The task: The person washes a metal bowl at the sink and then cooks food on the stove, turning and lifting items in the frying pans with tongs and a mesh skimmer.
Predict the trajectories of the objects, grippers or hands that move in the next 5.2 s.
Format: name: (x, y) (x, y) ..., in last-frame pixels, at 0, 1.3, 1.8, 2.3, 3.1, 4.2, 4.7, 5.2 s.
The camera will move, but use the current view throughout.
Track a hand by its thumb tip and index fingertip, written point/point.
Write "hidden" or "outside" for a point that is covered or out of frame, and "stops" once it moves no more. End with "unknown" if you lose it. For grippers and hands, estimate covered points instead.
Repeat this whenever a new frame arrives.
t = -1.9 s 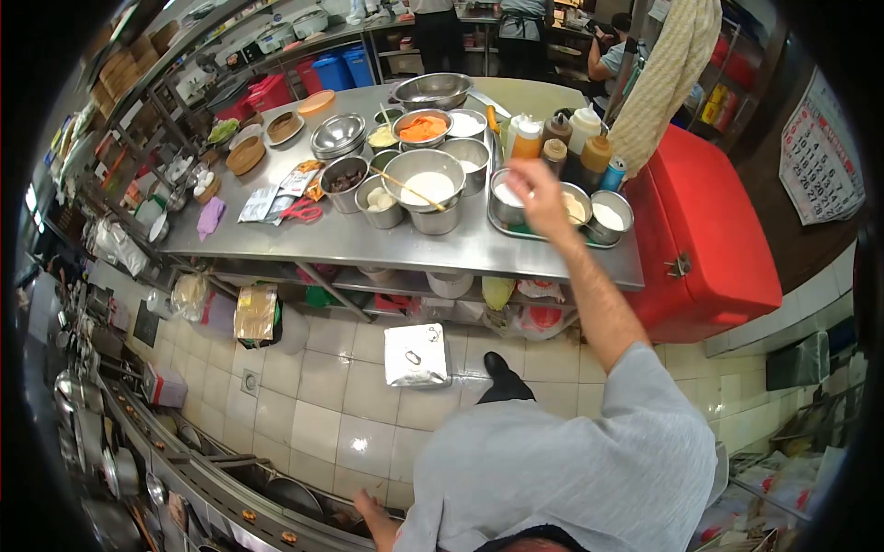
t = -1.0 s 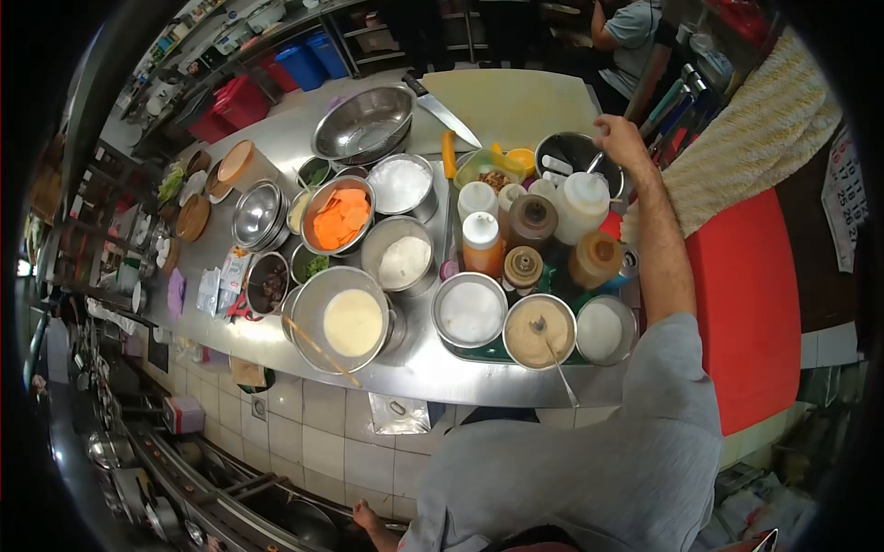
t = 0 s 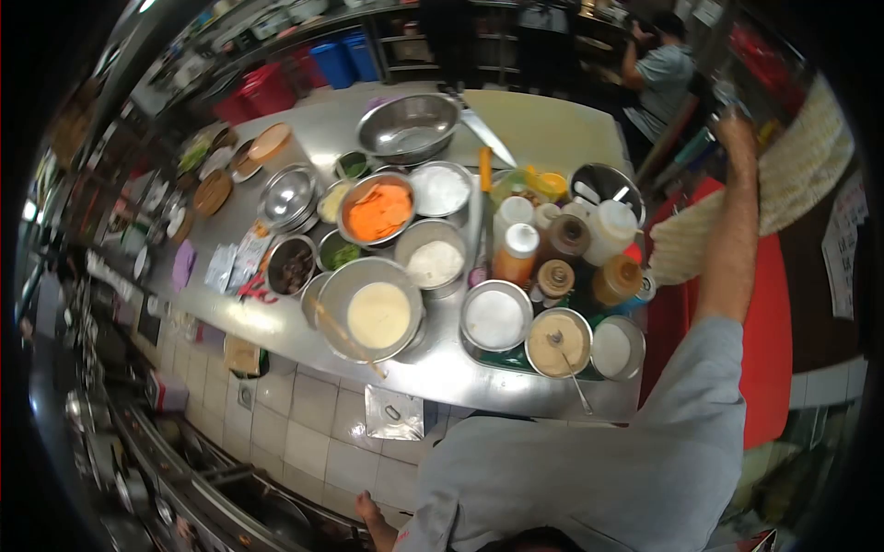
metal tongs with blue grips: (727, 98) outside outside outside hidden outside hidden hidden
left hand: (365, 490)/(365, 491) outside outside outside outside outside stops
right hand: (716, 115)/(727, 106) outside outside outside unknown

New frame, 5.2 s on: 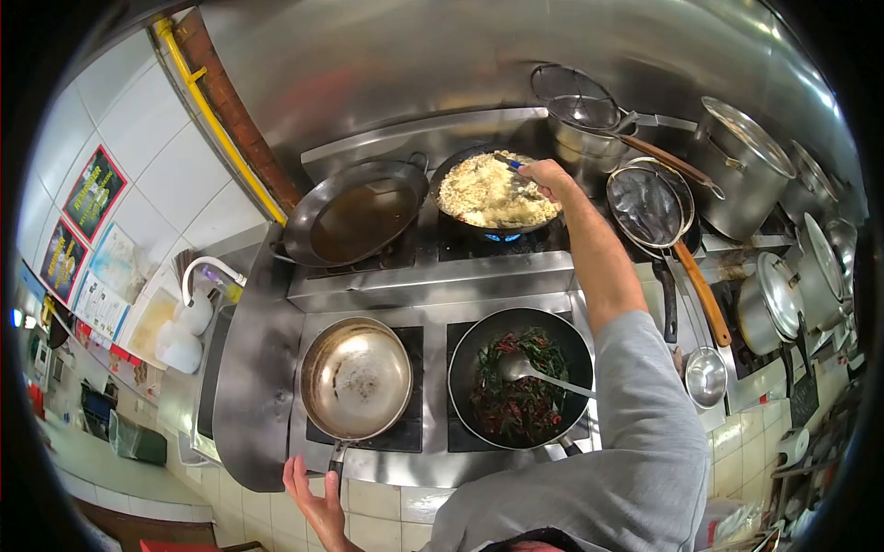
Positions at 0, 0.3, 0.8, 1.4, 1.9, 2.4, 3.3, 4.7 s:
metal tongs with blue grips: (515, 167) (523, 173) (513, 166) (505, 157) (492, 133) (486, 178) (516, 192) (523, 206)
battered fried food pieces: (495, 188) (494, 189) (491, 188) (487, 175) (488, 153) (473, 185) (492, 190) (491, 192)
right hand: (521, 173)/(528, 180) (530, 173)/(543, 184) (516, 165)/(530, 175) (510, 161)/(523, 170) (501, 146)/(517, 140) (499, 186)/(499, 174) (522, 194)/(546, 209) (528, 203)/(537, 218)

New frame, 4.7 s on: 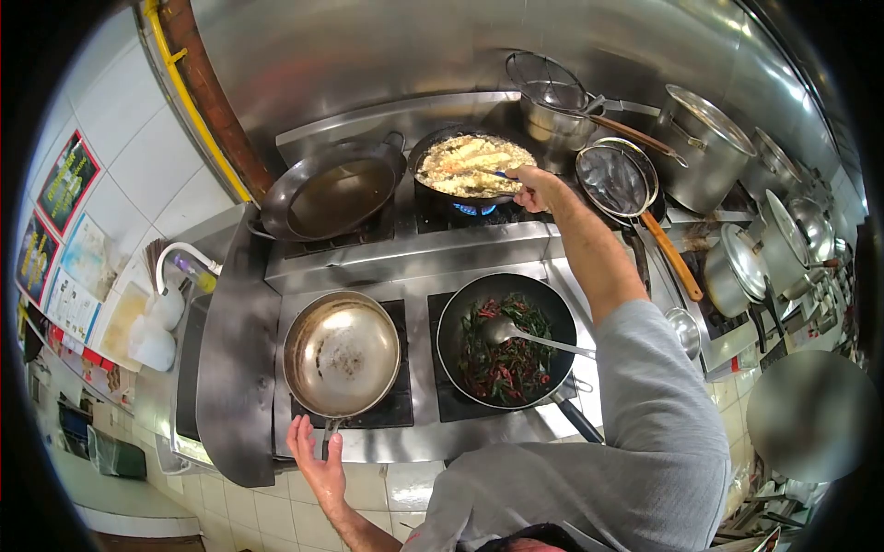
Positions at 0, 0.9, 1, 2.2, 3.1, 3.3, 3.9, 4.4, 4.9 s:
battered fried food pieces: (471, 164) (467, 165) (466, 165) (470, 160) (470, 163) (470, 163) (470, 163) (466, 166) (488, 152)
left hand: (338, 438)/(307, 419) (367, 536)/(373, 543) (365, 541)/(369, 547) (401, 523)/(406, 522) (401, 526)/(405, 521) (401, 529)/(404, 522) (396, 532)/(402, 523) (399, 525)/(403, 518) (398, 515)/(394, 517)
right hand: (508, 173)/(516, 186) (508, 172)/(516, 185) (508, 172)/(517, 186) (518, 184)/(522, 172) (526, 187)/(540, 173) (531, 195)/(534, 171) (513, 186)/(514, 177) (505, 183)/(509, 176) (506, 169)/(508, 179)

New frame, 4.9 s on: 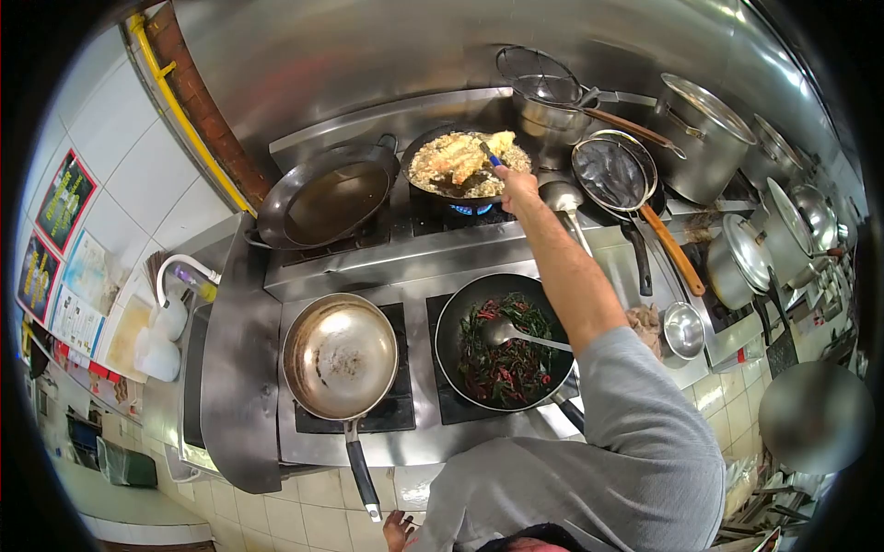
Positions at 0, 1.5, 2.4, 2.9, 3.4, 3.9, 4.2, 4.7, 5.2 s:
metal tongs with blue grips: (495, 160) (494, 169) (483, 162) (480, 159) (479, 150) (526, 156) (614, 231) (660, 340) (636, 336)
battered fried food pieces: (479, 152) (465, 163) stops
left hand: (404, 516)/(400, 519) (390, 511)/(400, 513) (394, 513)/(393, 509) (392, 510)/(392, 506) (390, 509)/(390, 507) (390, 505)/(389, 501) (394, 505)/(396, 503) (407, 504)/(403, 495) (450, 528)/(444, 525)
right hand: (499, 168)/(501, 177) (501, 163)/(508, 177) (487, 155)/(498, 172) (488, 157)/(493, 172) (487, 158)/(502, 173) (545, 163)/(554, 189) (640, 243)/(636, 265) (676, 358)/(674, 368) (643, 361)/(661, 346)

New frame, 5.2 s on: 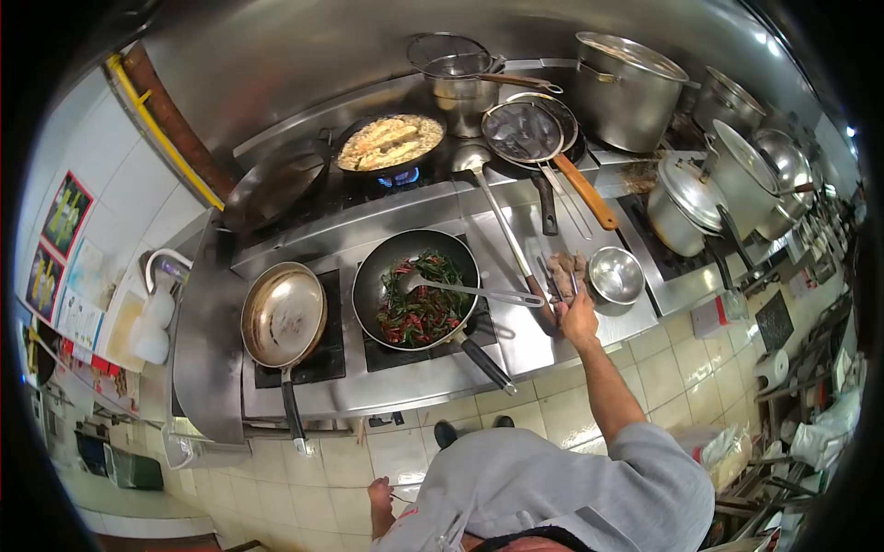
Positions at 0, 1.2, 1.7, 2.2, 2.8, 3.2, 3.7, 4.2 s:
mesh skimmer with wire handle: (522, 131) (522, 131) (524, 131) (523, 125) (468, 130) (232, 212) (150, 445) (159, 454)
left hand: (394, 485)/(390, 483) (358, 463)/(361, 464) (366, 478)/(366, 478) (382, 511)/(386, 513) (369, 522)/(375, 525) (325, 542)/(328, 541) (270, 539)/(275, 538) (237, 539)/(245, 540)
right hand: (563, 305)/(583, 290) (591, 286)/(594, 284) (567, 225)/(582, 216) (572, 211)/(576, 202) (501, 245)/(501, 248) (237, 412)/(234, 384) (176, 471)/(175, 470) (174, 463)/(176, 462)

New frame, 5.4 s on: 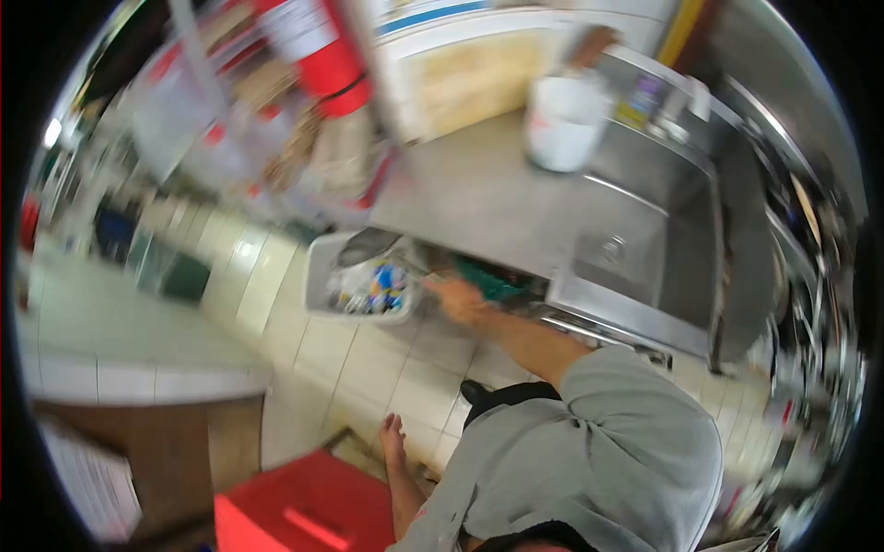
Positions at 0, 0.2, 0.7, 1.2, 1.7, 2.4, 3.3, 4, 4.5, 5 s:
mesh skimmer with wire handle: (367, 247) (350, 255) (768, 149) (834, 331) (848, 277) (828, 218) (812, 208) stops
left hand: (397, 417)/(393, 414) (424, 387)/(419, 382) (697, 343)/(691, 320) (800, 312)/(804, 294) (795, 286)/(796, 259) (778, 293)/(780, 278) (779, 292)/(782, 281) (782, 292)/(783, 282) (787, 294)/(789, 283) (820, 354)/(824, 346)
right hand: (448, 301)/(428, 284) (482, 331)/(463, 305) (774, 400)/(779, 372) (803, 427)/(804, 416) (842, 349)/(841, 342) (840, 280)/(839, 280) (828, 261)/(826, 262) (840, 313)/(836, 308) (836, 371)/(834, 367) (813, 411)/(810, 408)

